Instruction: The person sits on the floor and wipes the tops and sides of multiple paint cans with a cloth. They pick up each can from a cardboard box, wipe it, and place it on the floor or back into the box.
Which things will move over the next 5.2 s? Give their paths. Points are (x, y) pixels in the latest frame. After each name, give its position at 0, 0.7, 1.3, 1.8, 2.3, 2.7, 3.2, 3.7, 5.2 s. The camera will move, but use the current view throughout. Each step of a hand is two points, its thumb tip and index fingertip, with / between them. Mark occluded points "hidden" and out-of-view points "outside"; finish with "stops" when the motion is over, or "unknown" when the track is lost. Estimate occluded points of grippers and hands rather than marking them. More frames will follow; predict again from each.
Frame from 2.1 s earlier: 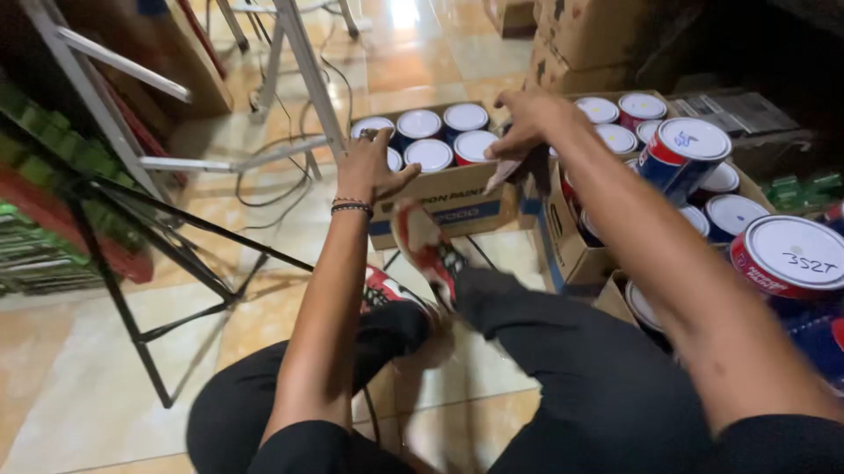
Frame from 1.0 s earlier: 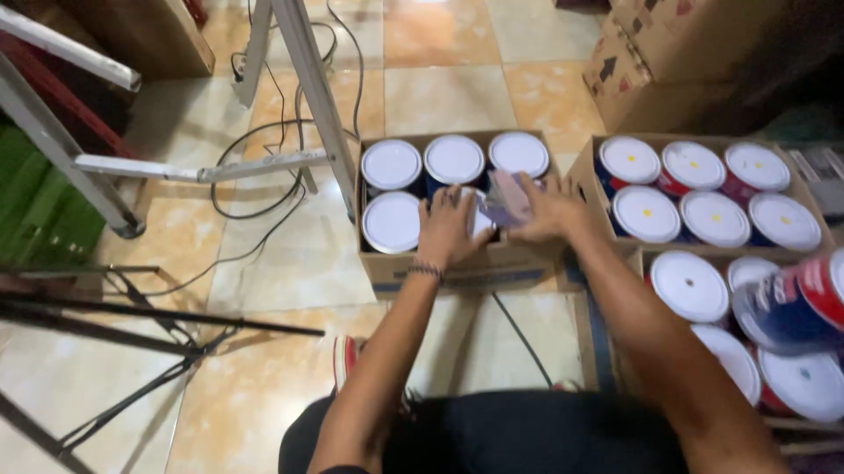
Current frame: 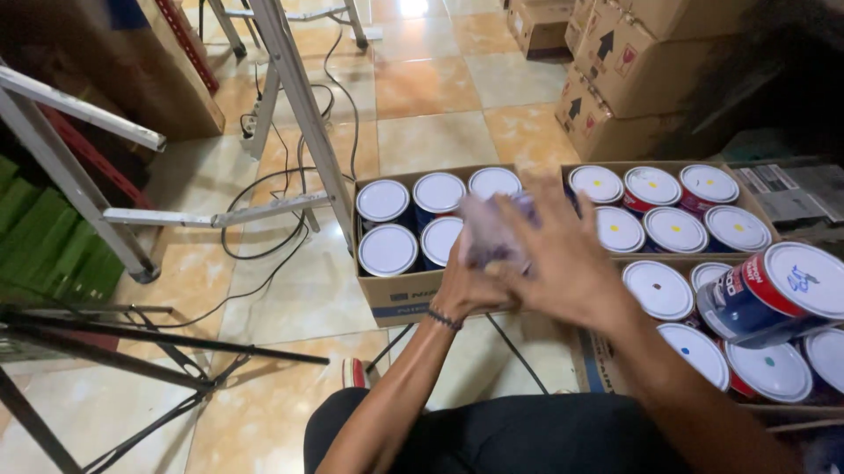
purple cloth: (494, 230) (466, 244) (508, 330) (467, 249) (535, 284) (477, 287) (475, 224) (433, 235) (431, 291)
blue and red paint can with white lid: (498, 257) (485, 278) (502, 261) (497, 300) (458, 286) (358, 255) (289, 265) (321, 270) (321, 284)
blue and red paint can with white lid: (443, 244) (443, 244) (443, 244) (443, 244) (443, 244) (443, 244) (443, 244) (441, 244) (472, 326)
left hand: (527, 290)/(515, 225) (512, 318)/(480, 251) (520, 300)/(465, 217) (523, 327)/(480, 254) (471, 344)/(417, 242) (396, 307)/(323, 235) (321, 263)/(257, 250) (341, 287)/(295, 261) (501, 354)/(473, 288)
right hand: (490, 269)/(495, 197) (486, 260)/(464, 235) (521, 296)/(508, 274) (488, 251)/(474, 229) (538, 276)/(527, 261) (488, 268)/(476, 264) (476, 219)/(476, 221) (420, 264)/(442, 208) (431, 305)/(452, 299)

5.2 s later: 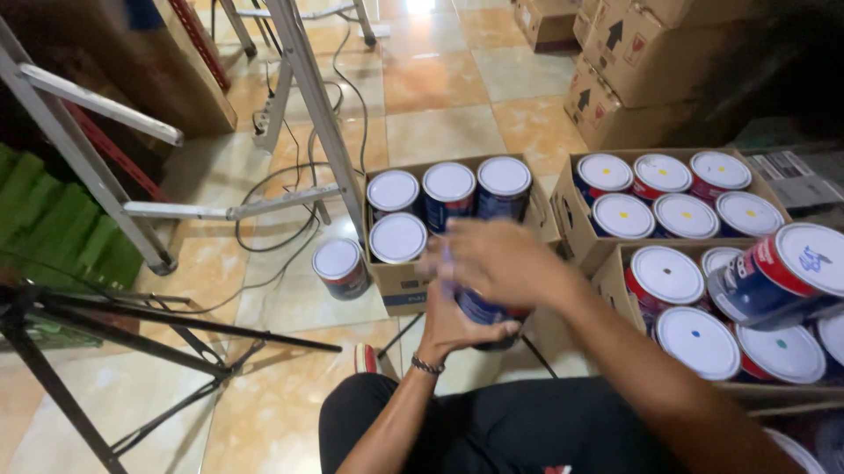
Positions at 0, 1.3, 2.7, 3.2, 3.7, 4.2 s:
purple cloth: (446, 267) (567, 271) (486, 232) (463, 211) (449, 232) (401, 219)
blue and red paint can with white lid: (485, 303) (458, 237) (311, 225) (319, 234) stops
left hand: (514, 327)/(486, 267) (487, 276)/(427, 213) (346, 231)/(276, 217) (353, 247)/(288, 225) (370, 246)/(345, 222) (356, 234)/(348, 209)
right hand: (446, 280)/(466, 275) (594, 246)/(583, 238) (477, 197)/(487, 232) (442, 179)/(454, 203) (387, 262)/(382, 212) (378, 239)/(395, 214)

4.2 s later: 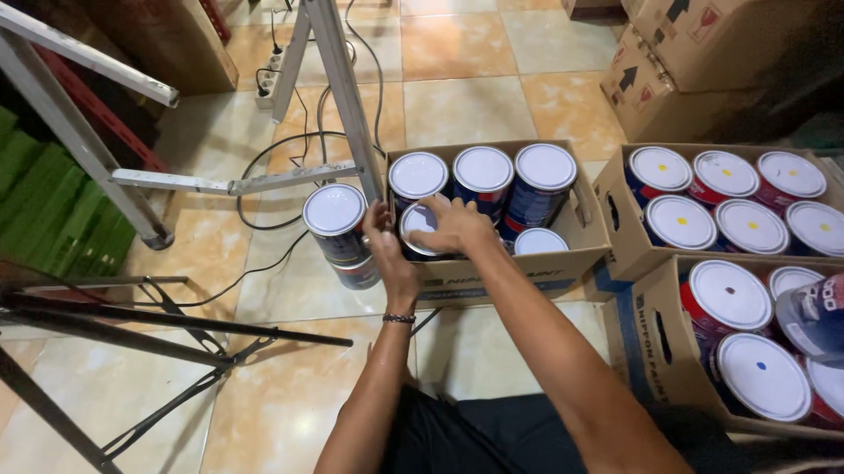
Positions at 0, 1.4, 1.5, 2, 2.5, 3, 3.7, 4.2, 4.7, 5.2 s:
purple cloth: (433, 211) (502, 290) (507, 282) (518, 258) (544, 239) (592, 268) (544, 262) (601, 269) (632, 248) (652, 348)
blue and red paint can with white lid: (426, 229) (528, 280) (526, 313) (557, 322) (569, 320) (560, 326) (566, 320) (545, 306) (551, 292) (535, 264)
left hand: (388, 232)/(378, 199) (553, 340)/(506, 247) (558, 355)/(504, 253) (573, 377)/(533, 279) (585, 375)/(544, 262) (589, 382)/(547, 289) (600, 381)/(551, 269) (569, 328)/(522, 244) (547, 346)/(517, 264) (569, 318)/(502, 208)
right hand: (408, 234)/(424, 204) (501, 351)/(476, 315) (519, 297)/(483, 275) (539, 269)/(522, 246) (568, 253)/(543, 241) (549, 324)/(519, 294) (568, 285)/(540, 251) (543, 342)/(510, 304) (662, 235)/(619, 218) (734, 335)/(716, 323)

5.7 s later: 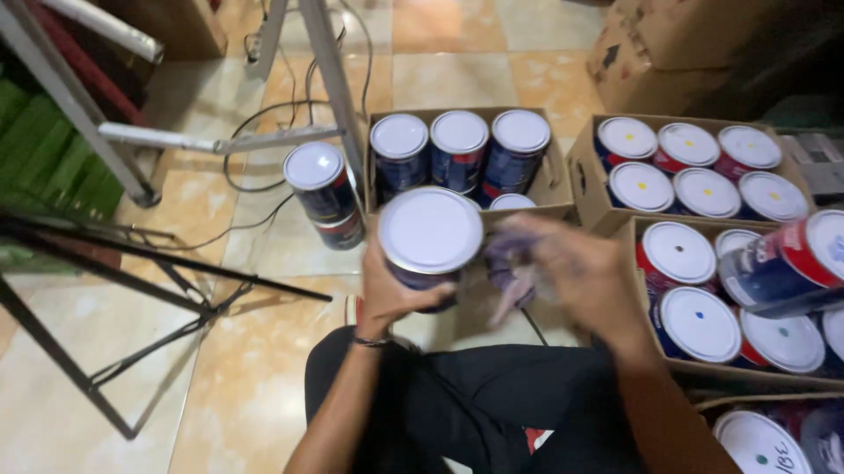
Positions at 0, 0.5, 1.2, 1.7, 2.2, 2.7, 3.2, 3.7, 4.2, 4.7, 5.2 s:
purple cloth: (512, 270) (503, 245) (492, 233) (529, 203) (539, 158) (572, 161) (532, 110) (685, 90) (492, 241) (545, 209) (479, 280)
blue and red paint can with white lid: (430, 244) (304, 229) (266, 221) (269, 227) (279, 227) stops
blue and red paint can with white lid: (516, 149) (516, 149) (516, 149) (516, 149) (511, 140) (510, 145) (517, 129) (531, 239) (510, 270) (496, 264) (422, 219)
left hand: (458, 294)/(403, 206) (335, 231)/(264, 213) (293, 214)/(231, 221) (295, 225)/(236, 236) (337, 192)/(310, 173) (481, 195)/(466, 174) (521, 187)/(471, 95) (535, 296)/(503, 194) (528, 318)/(500, 239) (499, 329)/(479, 225) (451, 276)/(412, 212)
right hand: (539, 246)/(515, 222) (530, 201)/(516, 188) (514, 192)/(499, 181) (559, 168)/(543, 155) (505, 137)/(529, 107) (490, 157)/(527, 105) (512, 165)/(549, 68) outside (498, 232)/(467, 203) (564, 206)/(517, 194) (492, 266)/(477, 260)

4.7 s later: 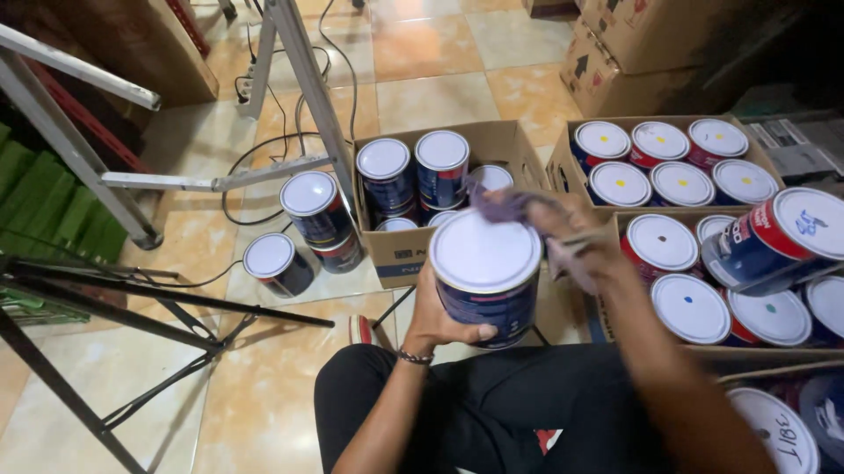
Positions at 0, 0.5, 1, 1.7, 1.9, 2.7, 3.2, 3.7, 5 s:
purple cloth: (521, 217) (471, 291) (437, 229) (477, 187) (476, 185) (434, 138) (449, 132) (469, 127) (533, 228)
blue and red paint can with white lid: (485, 274) (410, 239) (352, 204) (238, 229) stops
blue and red paint can with white lid: (442, 165) (442, 165) (442, 165) (442, 165) (442, 165) (433, 156) (435, 162) (466, 155) (486, 244)
left hand: (493, 335)/(465, 239) (444, 289)/(400, 233) (370, 235)/(294, 180) (265, 217)/(197, 221) (267, 220)/(196, 220) (410, 162)/(406, 147) (418, 182)/(409, 150) (494, 200)/(448, 118) (499, 276)/(475, 217)
right hand: (537, 213)/(495, 206) (483, 277)/(467, 272) (431, 225)/(431, 222) (475, 187)/(480, 180) (473, 187)/(477, 177) (437, 159)/(437, 120) (428, 176)/(442, 111) (456, 180)/(471, 114) (513, 194)/(503, 206)

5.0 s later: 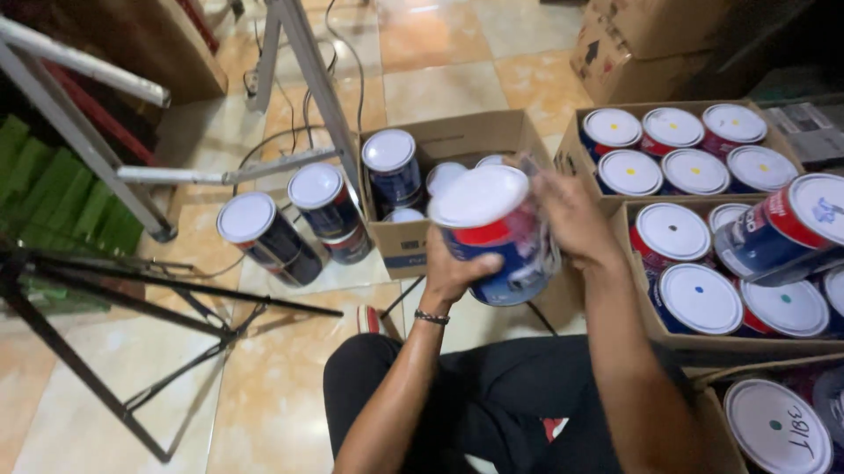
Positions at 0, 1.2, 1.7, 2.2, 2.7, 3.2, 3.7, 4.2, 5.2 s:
purple cloth: (538, 217) (512, 276) (505, 271) (447, 150) (399, 178) (417, 140) (473, 166) (441, 192) (528, 163)
blue and red paint can with white lid: (491, 233) (336, 255) (344, 271) stops
blue and red paint can with white lid: (393, 166) (393, 166) (393, 166) (393, 166) (372, 143) (404, 146) (459, 193) (464, 237) (456, 221)
left hand: (502, 266)/(480, 206) (360, 264)/(307, 234) (364, 285)/(318, 254) (334, 221)/(309, 198) (369, 151)/(359, 135) (383, 161)/(359, 135) (476, 233)/(438, 153) (490, 267)/(458, 199) (455, 283)/(442, 199)
right hand: (518, 183)/(508, 195) (540, 229)/(519, 212) (525, 228)/(505, 215) (461, 64)/(471, 47) (386, 173)/(372, 125) (393, 157)/(419, 110) (451, 205)/(460, 150) (458, 202)/(447, 172) (531, 180)/(504, 162)

